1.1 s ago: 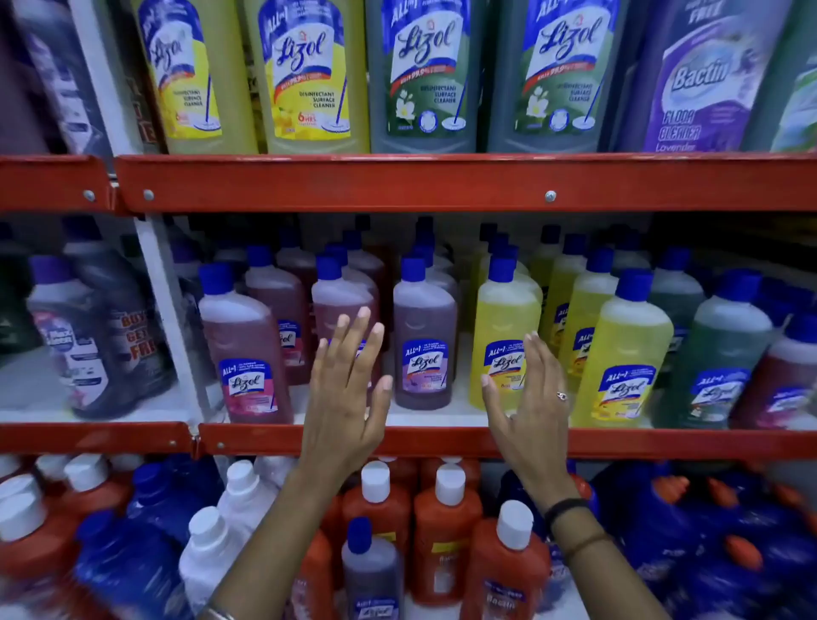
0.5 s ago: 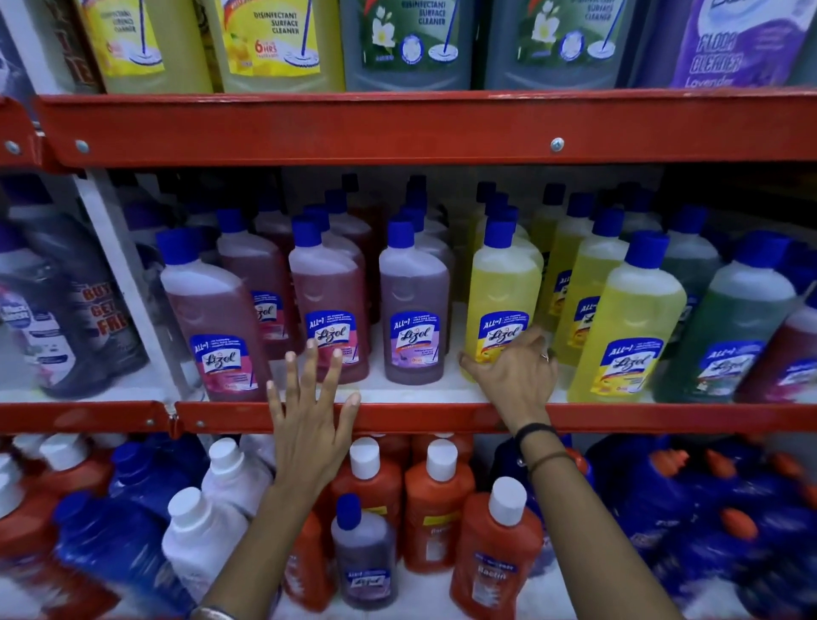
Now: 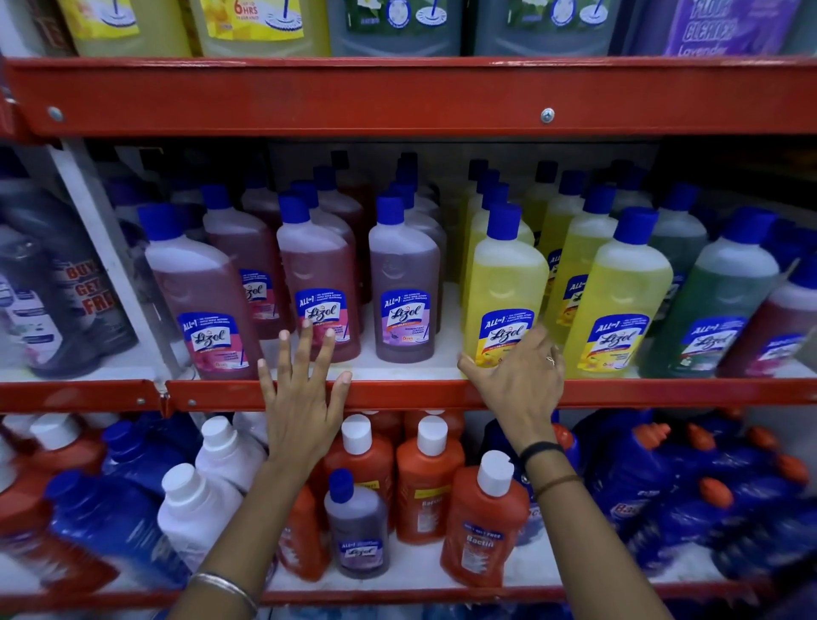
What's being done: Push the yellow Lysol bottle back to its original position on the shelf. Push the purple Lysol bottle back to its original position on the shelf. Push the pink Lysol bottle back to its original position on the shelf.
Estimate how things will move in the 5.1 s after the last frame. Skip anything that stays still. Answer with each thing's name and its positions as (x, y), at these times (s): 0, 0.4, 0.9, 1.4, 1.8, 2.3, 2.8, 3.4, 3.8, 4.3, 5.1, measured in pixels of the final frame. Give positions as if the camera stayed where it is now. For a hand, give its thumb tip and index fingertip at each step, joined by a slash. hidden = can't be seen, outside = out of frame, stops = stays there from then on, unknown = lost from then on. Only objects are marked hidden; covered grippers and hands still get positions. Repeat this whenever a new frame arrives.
purple Lizol bottle: (405, 283) (405, 283) (406, 276) (411, 287) (411, 296) stops
pink Lizol bottle: (319, 281) (319, 281) (319, 281) (319, 281) (319, 281) (319, 281) (322, 285) (312, 299) (309, 302) stops
left hand: (346, 374)/(329, 332) (339, 382)/(322, 336) (331, 388)/(321, 343) (332, 390)/(322, 343) (324, 397)/(312, 348) (270, 421)/(265, 375) (271, 423)/(262, 375) (275, 431)/(267, 377) (299, 379)/(272, 326) (295, 374)/(277, 331) (386, 394)/(374, 332)
right hand: (463, 356)/(532, 334) (460, 371)/(529, 351) (366, 334)/(439, 296) (373, 347)/(445, 315) (373, 360)/(447, 326) (283, 325)/(355, 292) (287, 338)/(362, 298) (280, 356)/(355, 323) (343, 354)/(342, 334) (377, 364)/(371, 343) (447, 348)/(436, 327)

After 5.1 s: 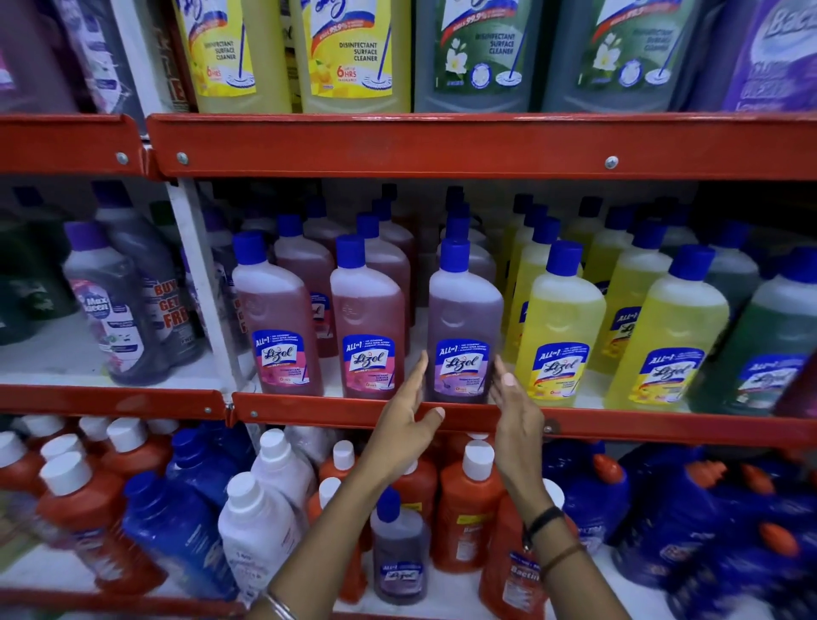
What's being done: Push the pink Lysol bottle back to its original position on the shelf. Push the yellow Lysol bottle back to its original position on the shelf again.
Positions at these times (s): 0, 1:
left hand: (438, 415)/(427, 355) (532, 413)/(514, 357)
right hand: (504, 373)/(490, 353) (626, 383)/(588, 364)

